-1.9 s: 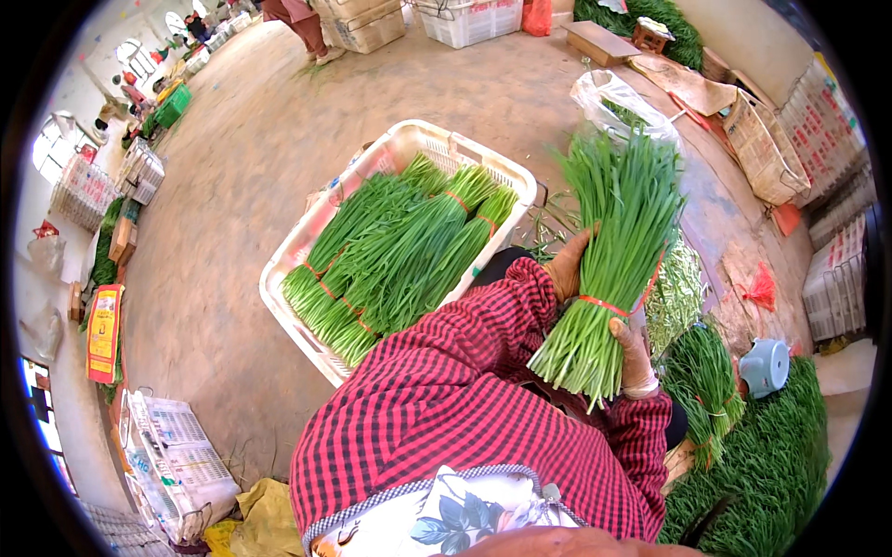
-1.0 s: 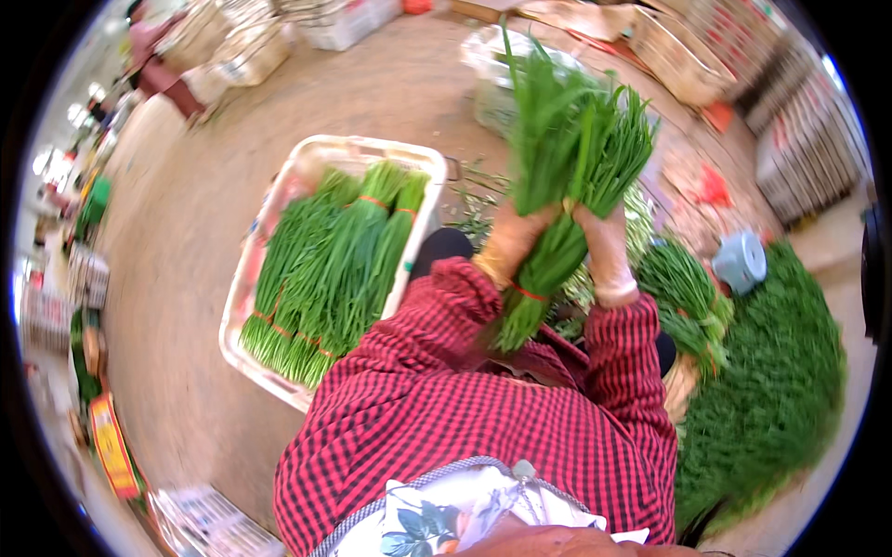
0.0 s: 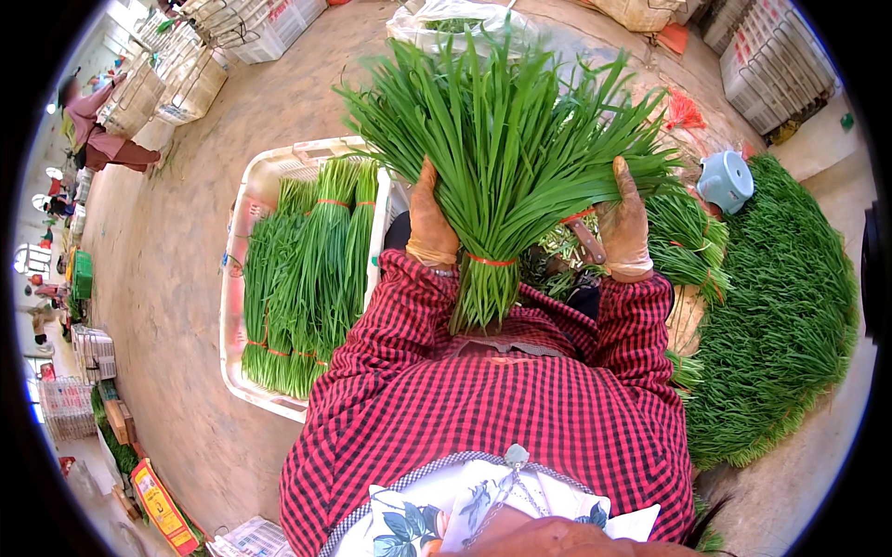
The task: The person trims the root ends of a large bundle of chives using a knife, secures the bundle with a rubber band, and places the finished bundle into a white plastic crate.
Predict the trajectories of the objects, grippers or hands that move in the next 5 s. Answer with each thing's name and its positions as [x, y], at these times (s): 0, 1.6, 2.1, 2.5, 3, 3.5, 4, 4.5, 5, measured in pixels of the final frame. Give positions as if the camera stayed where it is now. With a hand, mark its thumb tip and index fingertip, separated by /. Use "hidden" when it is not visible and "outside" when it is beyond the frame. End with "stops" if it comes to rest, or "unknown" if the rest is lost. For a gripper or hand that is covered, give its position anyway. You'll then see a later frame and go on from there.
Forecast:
chive bundle with red band: [499, 188] [516, 176] [596, 197] [499, 226] [464, 204] [503, 196] [502, 202] [512, 210] [485, 200]
left hand: [429, 158]/[456, 143] [451, 144]/[480, 131] [486, 189]/[486, 158] [515, 268]/[576, 221] [426, 147]/[463, 141] [430, 134]/[394, 103] [434, 127]/[419, 117] [448, 200]/[468, 200] [464, 177]/[485, 148]
right hand: [620, 165]/[603, 154] [536, 249]/[523, 219] [590, 223]/[562, 215] [540, 247]/[528, 226] [482, 235]/[485, 189] [520, 222]/[534, 175] [526, 235]/[542, 186] [533, 230]/[543, 196] [519, 227]/[533, 178]

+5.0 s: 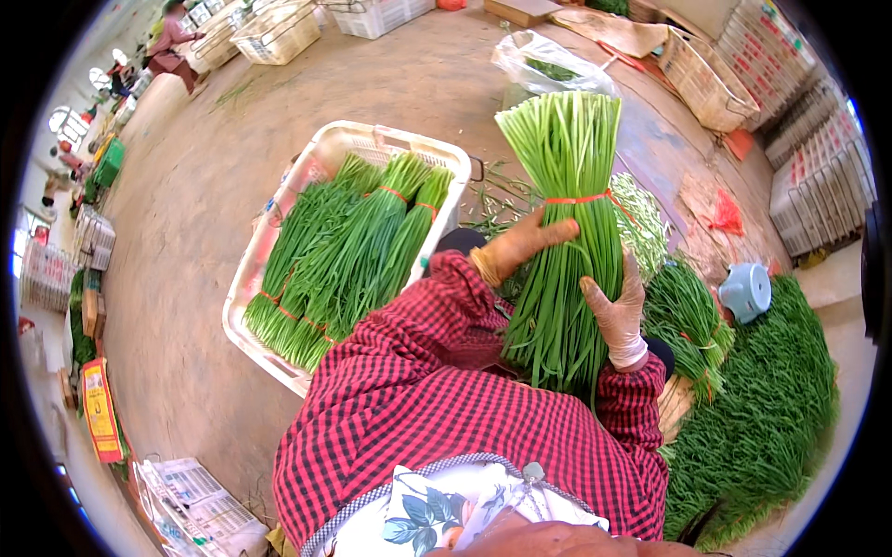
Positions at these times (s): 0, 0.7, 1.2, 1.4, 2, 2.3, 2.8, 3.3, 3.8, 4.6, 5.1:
chive bundle with red band: [569, 244] [458, 174] [395, 184] [392, 196] [390, 197] [407, 196] [367, 168] [353, 183] [370, 185] [229, 205] [361, 202]
left hand: [568, 217]/[581, 197] [442, 144]/[465, 131] [321, 182]/[342, 162] [325, 185]/[352, 162] [346, 190]/[368, 168] [339, 174]/[357, 157] [290, 195]/[306, 173] [271, 188]/[291, 158] [315, 173]/[333, 154] [247, 225]/[218, 192] [371, 214]/[354, 201]
right hand: [588, 277]/[612, 239] [536, 256]/[561, 189] [586, 231]/[581, 214] [543, 210]/[533, 198] [458, 212]/[463, 211] [490, 222]/[491, 220] [566, 244]/[561, 231] [567, 182]/[557, 169] [457, 195]/[458, 180] [598, 244]/[598, 236] [599, 283]/[595, 280]

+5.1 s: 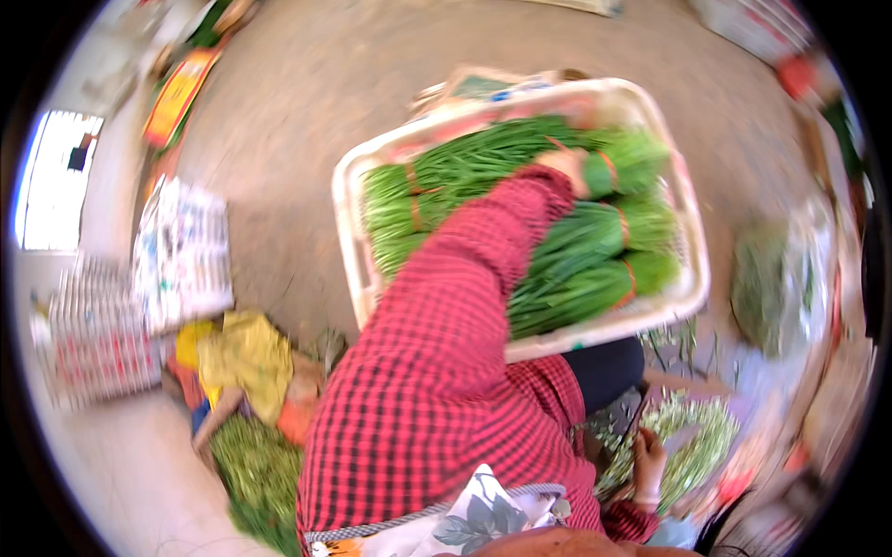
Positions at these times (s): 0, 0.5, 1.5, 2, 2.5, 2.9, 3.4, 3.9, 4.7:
chive bundle with red band: [585, 174] [583, 242] [567, 220] [588, 224] stops
chive bundle with red band: [616, 530] [616, 530] [616, 530] [616, 530] [616, 530] [616, 530] [616, 530] [617, 532] outside
left hand: [583, 195]/[580, 163] [591, 214]/[595, 189] [542, 229]/[533, 183] [542, 216]/[531, 177] [554, 193]/[547, 155] [678, 168]/[683, 140] [615, 344]/[637, 334] [638, 305]/[630, 286] [654, 353]/[655, 328]
right hand: [638, 438]/[639, 430] [659, 202]/[657, 188] [600, 176]/[610, 188] [731, 348]/[729, 333] [613, 515]/[607, 517] [580, 503]/[579, 500] [492, 466]/[485, 460] [589, 494]/[572, 497] [587, 540]/[593, 555]

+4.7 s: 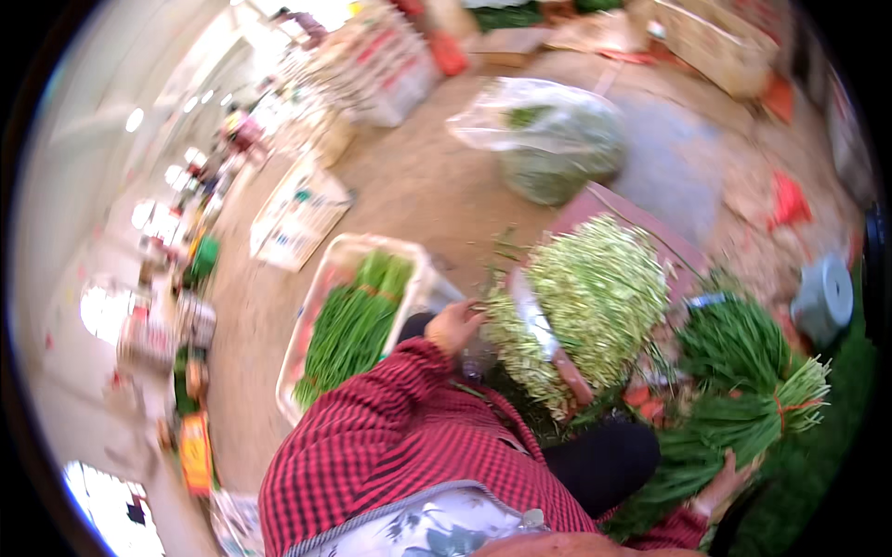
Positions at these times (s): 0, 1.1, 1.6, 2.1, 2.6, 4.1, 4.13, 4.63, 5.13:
chive bundle with red band: [718, 443] [368, 314] [428, 336] [419, 333] [424, 334] [435, 351] [433, 343] [414, 305] [464, 330]
knife with wooden handle: [548, 338] [549, 342] [587, 337] [530, 344] [530, 322] [336, 417] stops
left hand: [480, 319]/[472, 309] [420, 340]/[407, 273] [533, 350]/[531, 279] [538, 353]/[532, 322] [539, 349]/[535, 323] [441, 300]/[492, 305] [436, 298]/[485, 300] [394, 291]/[435, 284] [435, 310]/[467, 304]
right hand: [734, 445]/[766, 439] [567, 373]/[587, 359] [582, 387]/[594, 373] [552, 402]/[569, 394] [557, 370]/[576, 364] [471, 391]/[480, 364] [475, 390]/[480, 364] [457, 376]/[492, 331] [529, 283]/[554, 259]

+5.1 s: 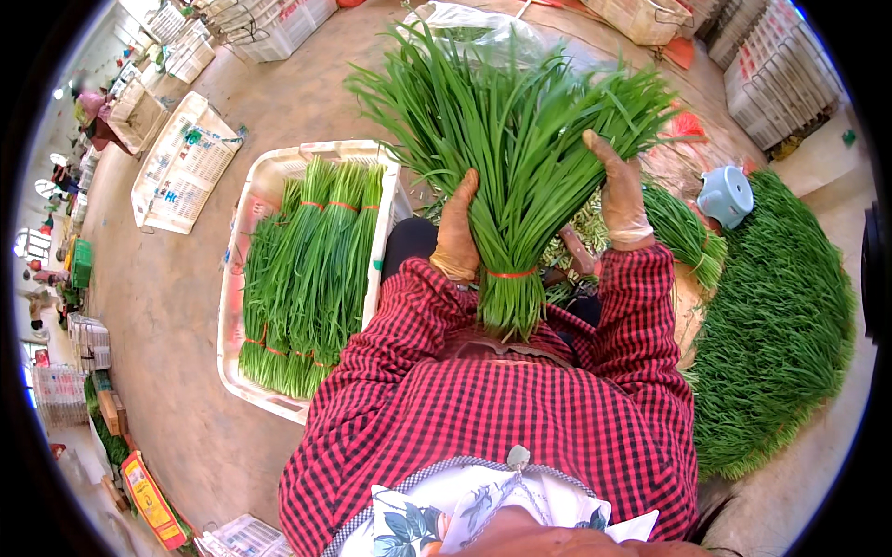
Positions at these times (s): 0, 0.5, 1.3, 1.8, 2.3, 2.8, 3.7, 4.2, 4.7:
chive bundle with red band: [513, 188] [492, 174] [470, 186] [540, 184] [527, 160] [509, 178] [521, 181] stops
left hand: [473, 173]/[500, 167] [458, 175]/[486, 165] [431, 174]/[448, 164] [484, 176]/[491, 184] [519, 160]/[515, 148] [474, 162]/[482, 156] [498, 168]/[504, 161] stops
right hand: [590, 135]/[595, 122] [569, 141]/[567, 125] [661, 116]/[647, 105] [529, 232]/[535, 213] [542, 151]/[543, 135] [629, 170]/[638, 162] [556, 159]/[564, 142] [556, 162]/[560, 136] [550, 169]/[559, 157]

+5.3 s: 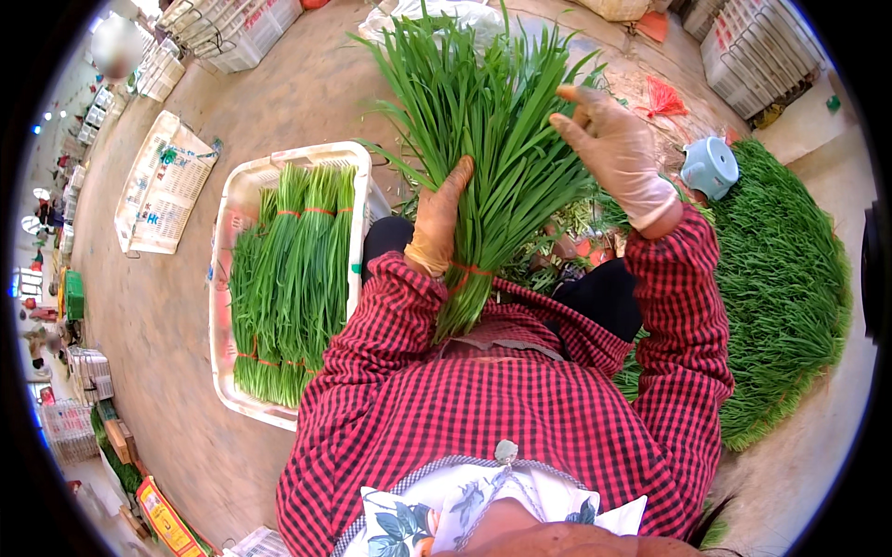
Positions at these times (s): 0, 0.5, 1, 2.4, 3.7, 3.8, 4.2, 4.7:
left hand: [467, 159]/[472, 152] [477, 161]/[479, 150] [429, 151]/[451, 147] [462, 117]/[476, 122] [440, 139]/[464, 135] [439, 151]/[462, 143] [434, 153]/[461, 144] [444, 152]/[470, 145]
right hand: [561, 119]/[568, 107] [549, 120]/[563, 100] [597, 118]/[602, 118] [475, 242]/[493, 180] [578, 157]/[582, 144] [585, 161]/[591, 148] [648, 156]/[639, 145] [539, 142]/[543, 126]

